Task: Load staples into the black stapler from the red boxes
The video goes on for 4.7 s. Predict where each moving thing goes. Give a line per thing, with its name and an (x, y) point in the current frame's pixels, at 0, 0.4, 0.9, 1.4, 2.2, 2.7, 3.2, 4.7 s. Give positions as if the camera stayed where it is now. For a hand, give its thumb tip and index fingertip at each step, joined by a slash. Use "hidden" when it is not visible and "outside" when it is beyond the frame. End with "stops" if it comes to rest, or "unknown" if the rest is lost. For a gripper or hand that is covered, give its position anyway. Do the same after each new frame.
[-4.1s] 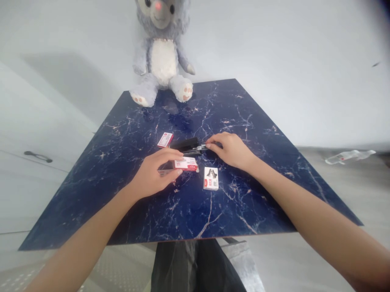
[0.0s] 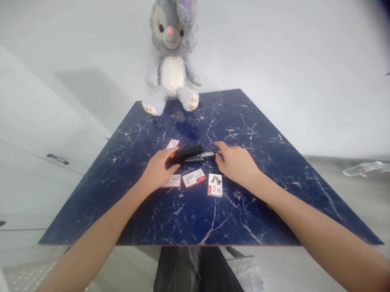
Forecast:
black stapler with orange button: (186, 154) (184, 156) (185, 159) (188, 154) (184, 157) (194, 157) stops
red and white staple box: (172, 182) (172, 182) (172, 182) (172, 182) (172, 182) (172, 184) (182, 169) hidden
red and white staple box: (173, 144) (173, 144) (173, 144) (173, 144) (173, 144) (173, 144) (173, 144) (174, 181)
left hand: (177, 165)/(178, 149) (178, 165)/(178, 150) (179, 168)/(180, 151) (182, 162)/(181, 146) (181, 167)/(179, 151) (170, 193)/(181, 171) (183, 178)/(187, 160) (170, 195)/(185, 172)
right hand: (220, 156)/(214, 144) (215, 159)/(218, 130) (209, 168)/(211, 136) (209, 167)/(211, 134) (220, 147)/(215, 143) (198, 164)/(201, 148) (194, 192)/(202, 176) (191, 187)/(188, 171)

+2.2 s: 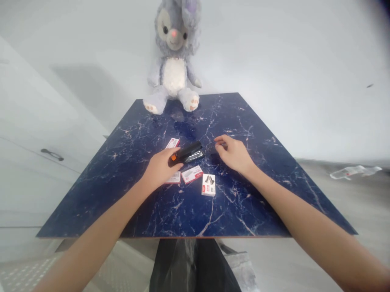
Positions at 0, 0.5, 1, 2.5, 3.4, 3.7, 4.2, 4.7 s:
black stapler with orange button: (185, 153) (195, 153) stops
red and white staple box: (192, 174) (192, 174) (199, 178) (194, 170) (182, 164) (178, 163) (180, 158) (185, 155)
red and white staple box: (174, 178) (172, 179) (183, 164) hidden (181, 172) (178, 172) (179, 170) (182, 164)
red and white staple box: (172, 144) (172, 144) (172, 144) (176, 175) (181, 168) (180, 168) (181, 166) (184, 163)
white staple box with stapler picture: (208, 184) (208, 184) (208, 184) (208, 184) (208, 184) (208, 184) (216, 191) (204, 157)
left hand: (182, 163)/(180, 147) (171, 187)/(182, 167) (184, 173)/(188, 156) (171, 189)/(186, 168) (186, 177)/(189, 153) (182, 172)/(186, 156) (183, 170)/(177, 140) (186, 169)/(183, 144)
right hand: (220, 145)/(215, 142) (198, 160)/(202, 145) (194, 186)/(202, 171) (192, 181)/(190, 165) (204, 154)/(200, 158) (196, 171)/(205, 173) (215, 207)/(209, 184) (200, 164)/(200, 150)

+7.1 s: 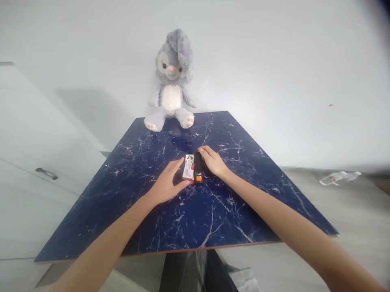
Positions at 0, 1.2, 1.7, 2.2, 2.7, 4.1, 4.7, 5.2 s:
black stapler with orange button: (198, 167) (200, 165) (236, 144) (239, 143) (238, 142) (238, 145) stops
red and white staple box: (188, 171) (190, 171) (230, 144) stops
red and white staple box: (188, 179) (189, 179) (230, 150) stops
red and white staple box: (188, 177) (189, 176) (230, 149) stops
white staple box with stapler picture: (190, 160) (191, 159) (228, 138) stops
left hand: (189, 181)/(186, 159) (197, 181)/(201, 164) (234, 154)/(226, 134) (212, 141)/(211, 139) (176, 143)/(174, 145) (179, 149)/(176, 159) stops
right hand: (201, 149)/(198, 152) (198, 160)/(200, 151) (244, 134)/(240, 134) (255, 134)/(250, 132) (238, 140)/(236, 136) (204, 175)/(205, 182) (186, 164)/(186, 168) (190, 163)/(187, 168)

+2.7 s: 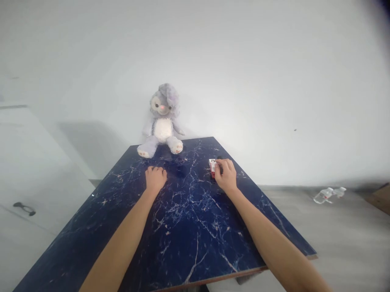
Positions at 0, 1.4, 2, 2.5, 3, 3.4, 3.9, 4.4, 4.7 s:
black stapler with orange button: (220, 166) (221, 169) (221, 169) (221, 169) (221, 169) (221, 169) (221, 169) (197, 172) (146, 189)
red and white staple box: (213, 169) (213, 169) (213, 169) (213, 169) (213, 169) (213, 169) (213, 169) (191, 175) (140, 188)
red and white staple box: (213, 176) (213, 176) (213, 176) (213, 176) (213, 176) (213, 176) (213, 176) (193, 183) (140, 198)
red and white staple box: (213, 174) (213, 174) (213, 174) (213, 174) (213, 174) (213, 174) (213, 174) (193, 180) (140, 194)
white staple box with stapler picture: (212, 162) (212, 162) (212, 162) (212, 162) (212, 162) (212, 162) (212, 162) (189, 168) (146, 177)
left hand: (166, 170)/(165, 171) (168, 175)/(166, 185) (170, 177)/(166, 187) (168, 176)/(166, 186) (167, 174)/(166, 183) (168, 174)/(167, 183) (166, 171)/(164, 182) (117, 186)/(117, 196) (101, 191)/(103, 199)
right hand: (218, 166)/(215, 162) (190, 200)/(191, 207) (175, 190)/(175, 193) (178, 189)/(176, 193) (177, 183)/(171, 170) (175, 184)/(170, 170) (224, 156)/(227, 156) (194, 169)/(196, 174) (145, 179)/(152, 186)

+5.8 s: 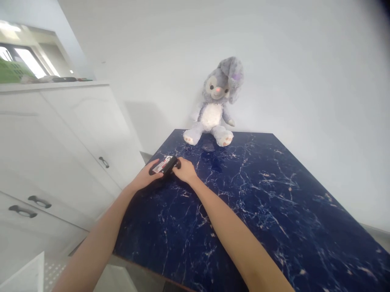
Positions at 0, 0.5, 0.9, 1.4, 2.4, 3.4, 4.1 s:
left hand: (162, 173)/(159, 159) (163, 174)/(160, 161) (162, 173)/(161, 161) (160, 172)/(161, 164) (159, 175)/(161, 172) (160, 176)/(162, 172) (149, 166)/(148, 166)
right hand: (176, 167)/(175, 162) (182, 169)/(178, 158) (179, 170)/(177, 164) (180, 169)/(187, 167) (180, 172)/(181, 169) (187, 167)/(187, 166) (189, 169)/(185, 168)

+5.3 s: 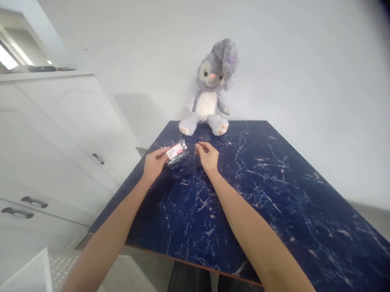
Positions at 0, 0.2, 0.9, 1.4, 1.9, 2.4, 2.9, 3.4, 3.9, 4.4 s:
black stapler with orange button: (177, 161) (177, 161) hidden hidden hidden hidden (169, 159) (169, 158) (172, 161) (172, 162)
red and white staple box: (175, 151) (179, 153) (179, 154) (184, 153) (183, 161) (173, 155) (145, 153) (145, 156) (144, 161) (144, 161)
left hand: (169, 154)/(170, 149) (172, 157)/(174, 151) (175, 156)/(175, 153) (181, 161)/(182, 154) (187, 170)/(181, 152) (175, 157)/(173, 150) (151, 153)/(152, 148) (155, 151)/(158, 151) (158, 158)/(162, 145) (160, 165)/(166, 152)
right hand: (197, 144)/(197, 143) (196, 145)/(194, 143) (188, 148)/(185, 147) (190, 153)/(187, 148) (188, 156)/(182, 157) (177, 159)/(176, 153) (183, 158)/(185, 146) (185, 160)/(188, 146) (188, 160)/(186, 149) (181, 166)/(180, 155)

